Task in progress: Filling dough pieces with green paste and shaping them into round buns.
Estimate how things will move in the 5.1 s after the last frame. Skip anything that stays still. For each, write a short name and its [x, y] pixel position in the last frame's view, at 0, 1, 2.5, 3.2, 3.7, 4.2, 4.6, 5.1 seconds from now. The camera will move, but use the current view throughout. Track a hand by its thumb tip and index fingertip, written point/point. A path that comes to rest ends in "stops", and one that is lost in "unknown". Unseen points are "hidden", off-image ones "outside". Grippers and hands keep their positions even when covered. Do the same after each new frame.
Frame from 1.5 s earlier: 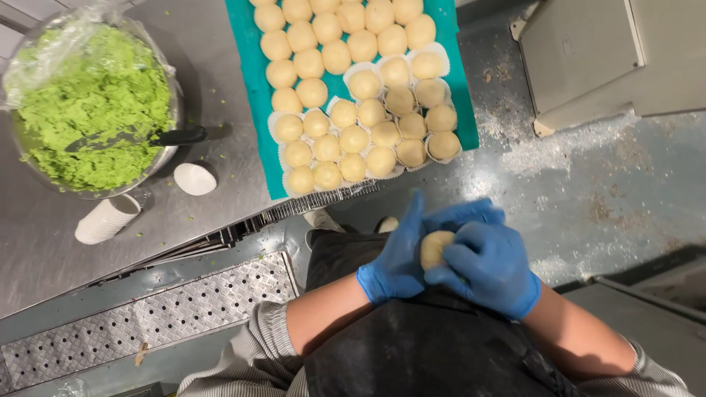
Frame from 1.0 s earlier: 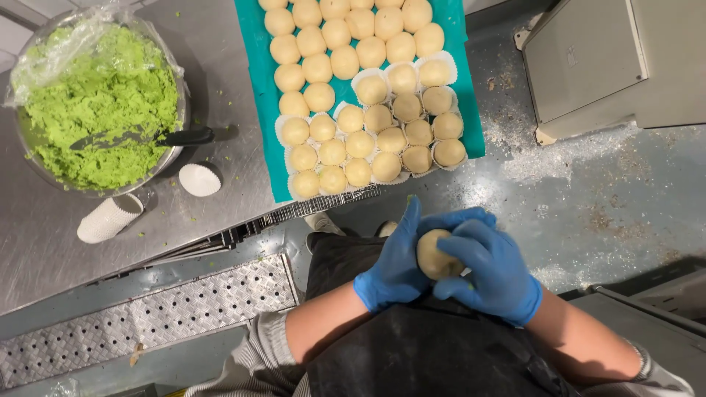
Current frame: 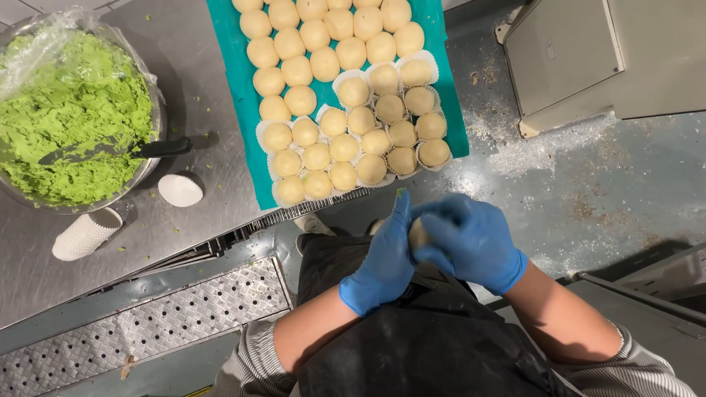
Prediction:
round filled dough bun: [422, 235] [421, 230] [224, 265] [265, 201] [264, 188] [264, 188] [258, 188] [231, 219]
white paper liner: [180, 190] [180, 190] [180, 190] [180, 190] [180, 190] [181, 212] [175, 223] [194, 230]
left hand: [397, 195]/[443, 203] [436, 247]/[422, 194] [105, 220]/[188, 188] [177, 246]/[180, 221] [171, 243]/[188, 230] [195, 217]/[179, 202] [180, 225]/[180, 217] [202, 219]/[210, 202]
right hand: [411, 254]/[429, 230] [476, 223]/[445, 203] [159, 283]/[144, 246] [217, 206]/[216, 196] [221, 193]/[228, 186] [203, 208]/[203, 199] [237, 193]/[232, 176] [204, 214]/[201, 201]

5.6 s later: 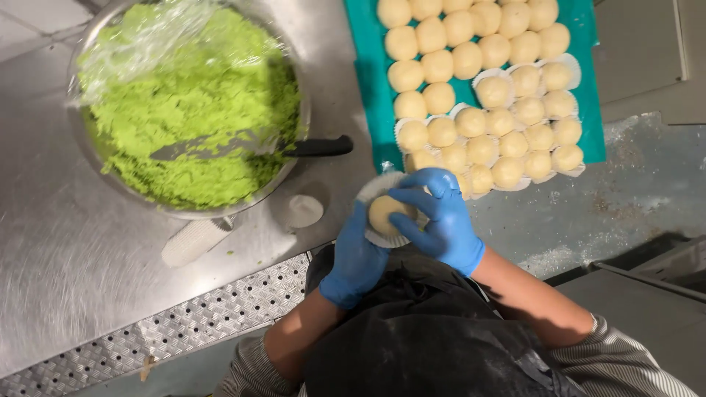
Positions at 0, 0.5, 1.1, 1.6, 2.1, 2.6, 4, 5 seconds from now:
round filled dough bun: [389, 215] [486, 113] [485, 81] [470, 102] hidden hidden [477, 98] [477, 98]
white paper liner: [385, 210] [492, 106] [489, 78] [471, 98] hidden hidden [476, 98] [476, 98]
pale dough piece: [439, 98] [439, 98] [439, 98] [439, 98] [439, 98] [435, 131] [509, 151] [536, 184]
left hand: [362, 200]/[394, 192] [451, 159]/[436, 138] [454, 130]/[453, 113] [449, 128]/[451, 114] [444, 153]/[433, 130] [436, 160]/[430, 131] [531, 160]/[500, 120] [522, 192]/[516, 172]
right hand: [397, 216]/[396, 189] [497, 112]/[497, 87] [501, 72]/[500, 50] [478, 107]/[475, 95] [449, 129]/[435, 109] [451, 144]/[442, 122] [530, 145]/[522, 128] [561, 182]/[556, 143]

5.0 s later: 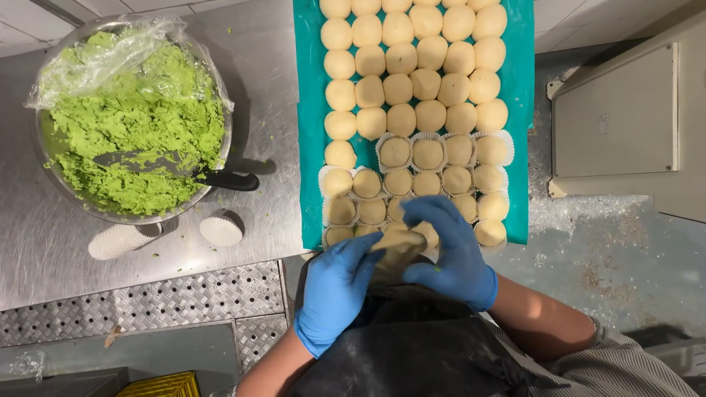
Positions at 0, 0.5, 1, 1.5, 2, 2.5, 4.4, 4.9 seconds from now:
pale dough piece: [395, 253] [411, 239] [406, 241] [406, 239] [388, 241] [273, 263] [125, 249] [119, 248]
black-handled knife: [176, 170] [176, 170] [176, 170] [176, 170] [176, 170] [176, 170] hidden [164, 143]
left hand: [378, 257]/[376, 237] [386, 247]/[386, 229] [389, 248]/[389, 227] [391, 252]/[383, 229] [378, 262]/[368, 239] [259, 261]/[255, 251] [97, 246]/[130, 228] [95, 244]/[129, 227]
right hand: [397, 258]/[397, 220] [408, 258]/[411, 210] [407, 252]/[403, 225] [409, 249]/[412, 226] [394, 248]/[391, 223] [272, 264]/[261, 239] unknown

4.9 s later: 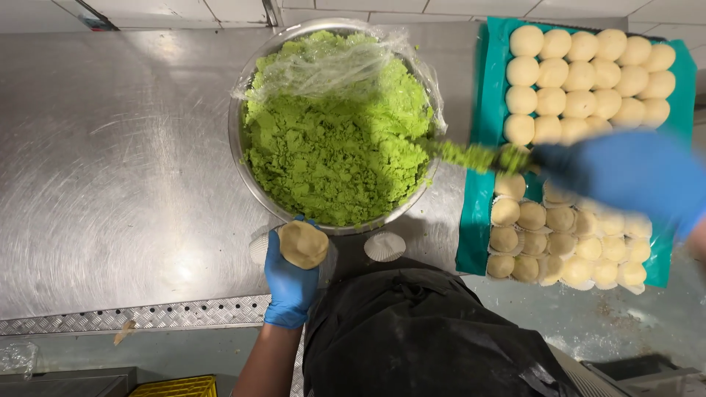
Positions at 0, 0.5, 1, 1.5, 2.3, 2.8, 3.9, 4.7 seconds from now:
pale dough piece: [302, 244] [302, 246] [303, 255] [303, 257] [308, 256] [318, 242] [351, 206] [339, 221]
black-handled knife: [513, 160] [476, 161] [355, 186] stops
left hand: [275, 235]/[299, 221] [265, 243]/[292, 223] [263, 252]/[292, 231] [266, 255]/[292, 234] [269, 250]/[298, 229] [318, 243]/[316, 219] [356, 199]/[358, 182] [326, 212]/[335, 194]
right hand: [539, 178]/[535, 158] [533, 203]/[523, 166] [380, 164]/[380, 135] [399, 158]/[380, 140] [403, 157]/[386, 127] [403, 162]/[382, 146] [374, 229]/[359, 192] [390, 159]/[380, 149]

